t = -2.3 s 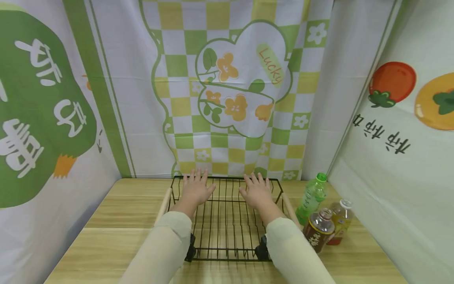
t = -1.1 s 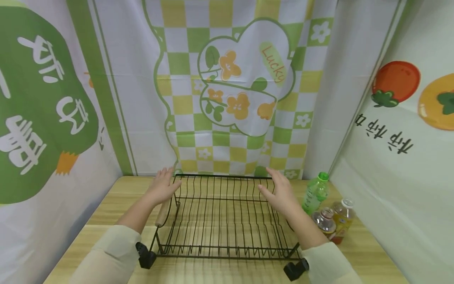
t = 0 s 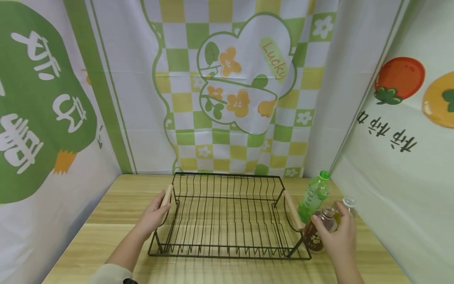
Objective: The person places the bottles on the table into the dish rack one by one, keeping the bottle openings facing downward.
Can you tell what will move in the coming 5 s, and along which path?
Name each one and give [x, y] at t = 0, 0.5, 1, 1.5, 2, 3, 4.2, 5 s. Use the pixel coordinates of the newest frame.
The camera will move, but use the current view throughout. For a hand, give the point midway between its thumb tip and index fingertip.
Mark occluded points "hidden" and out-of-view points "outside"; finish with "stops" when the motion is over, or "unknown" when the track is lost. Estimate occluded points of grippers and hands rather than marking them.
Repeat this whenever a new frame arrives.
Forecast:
brown-labeled plastic bottle: [319, 230] [320, 228] [320, 227] [321, 224] [316, 208] [297, 183] [262, 189] [238, 201]
right hand: [326, 207] [326, 218] [324, 223] [323, 218] [320, 201] [301, 178] [263, 184] [239, 198]

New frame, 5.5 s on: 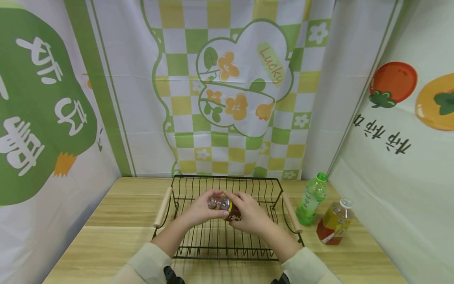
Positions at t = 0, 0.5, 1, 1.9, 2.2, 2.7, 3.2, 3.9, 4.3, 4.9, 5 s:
brown-labeled plastic bottle: [228, 207] [227, 209] [224, 202] [217, 183] [220, 184] [226, 186] [227, 186] [220, 186] [215, 185] [208, 186] [207, 188]
left hand: [229, 200] [229, 204] [220, 197] [208, 185] [210, 186] [218, 189] [223, 194] [204, 186] [174, 190] [171, 195] [171, 195]
right hand: [230, 206] [229, 207] [234, 198] [243, 194] [242, 193] [244, 187] [241, 182] [232, 179] [226, 178] [217, 180] [216, 181]

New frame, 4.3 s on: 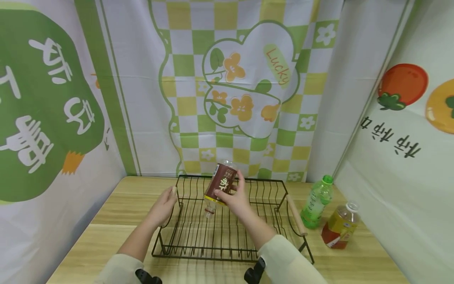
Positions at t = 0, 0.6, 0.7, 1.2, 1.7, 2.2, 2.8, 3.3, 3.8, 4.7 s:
brown-labeled plastic bottle: [220, 185] [212, 187] [212, 188] [207, 192] stops
right hand: [231, 179] [221, 181] [220, 181] [215, 184] [213, 185] [213, 186] [212, 185] [212, 185] [217, 184] [237, 179]

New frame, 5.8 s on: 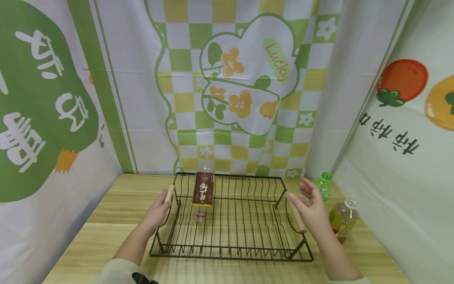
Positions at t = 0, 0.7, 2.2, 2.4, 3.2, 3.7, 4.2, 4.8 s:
yellow-and-red-labeled plastic bottle: [341, 221] [341, 221] [341, 221] [339, 222] [340, 219] [341, 212] [339, 205] [328, 197]
right hand: [299, 184] [337, 194] [351, 215] [350, 214] [349, 211] [350, 203] [347, 195] [335, 185]

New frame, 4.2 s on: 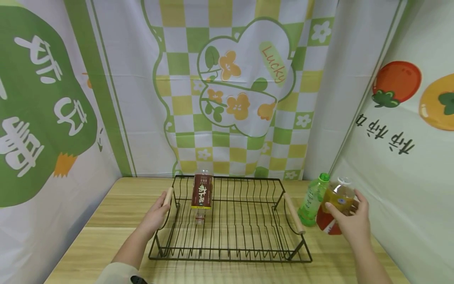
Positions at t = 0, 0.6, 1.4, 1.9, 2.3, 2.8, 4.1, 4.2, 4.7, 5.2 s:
yellow-and-red-labeled plastic bottle: [336, 206] [324, 198] [292, 191] [274, 194] [266, 197] [257, 200] [237, 209] stops
right hand: [345, 195] [332, 186] [298, 178] [278, 182] [267, 186] [257, 190] [237, 207] [237, 208] [236, 211] [238, 204]

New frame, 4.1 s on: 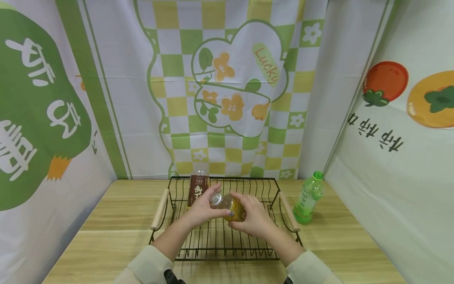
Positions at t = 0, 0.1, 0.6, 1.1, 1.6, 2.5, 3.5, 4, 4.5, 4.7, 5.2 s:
yellow-and-red-labeled plastic bottle: [233, 208] [232, 208] [232, 209] [230, 206] [224, 197] [226, 188] [231, 188] [232, 186] [232, 184] [232, 185] [231, 188]
left hand: [230, 195] [230, 198] [230, 204] [227, 202] [215, 193] [216, 193] [225, 200] [211, 192] [174, 187] [169, 192] [168, 196]
right hand: [233, 207] [233, 208] [231, 210] [233, 204] [246, 192] [245, 195] [244, 186] [244, 182] [242, 180] [241, 180] [239, 183]

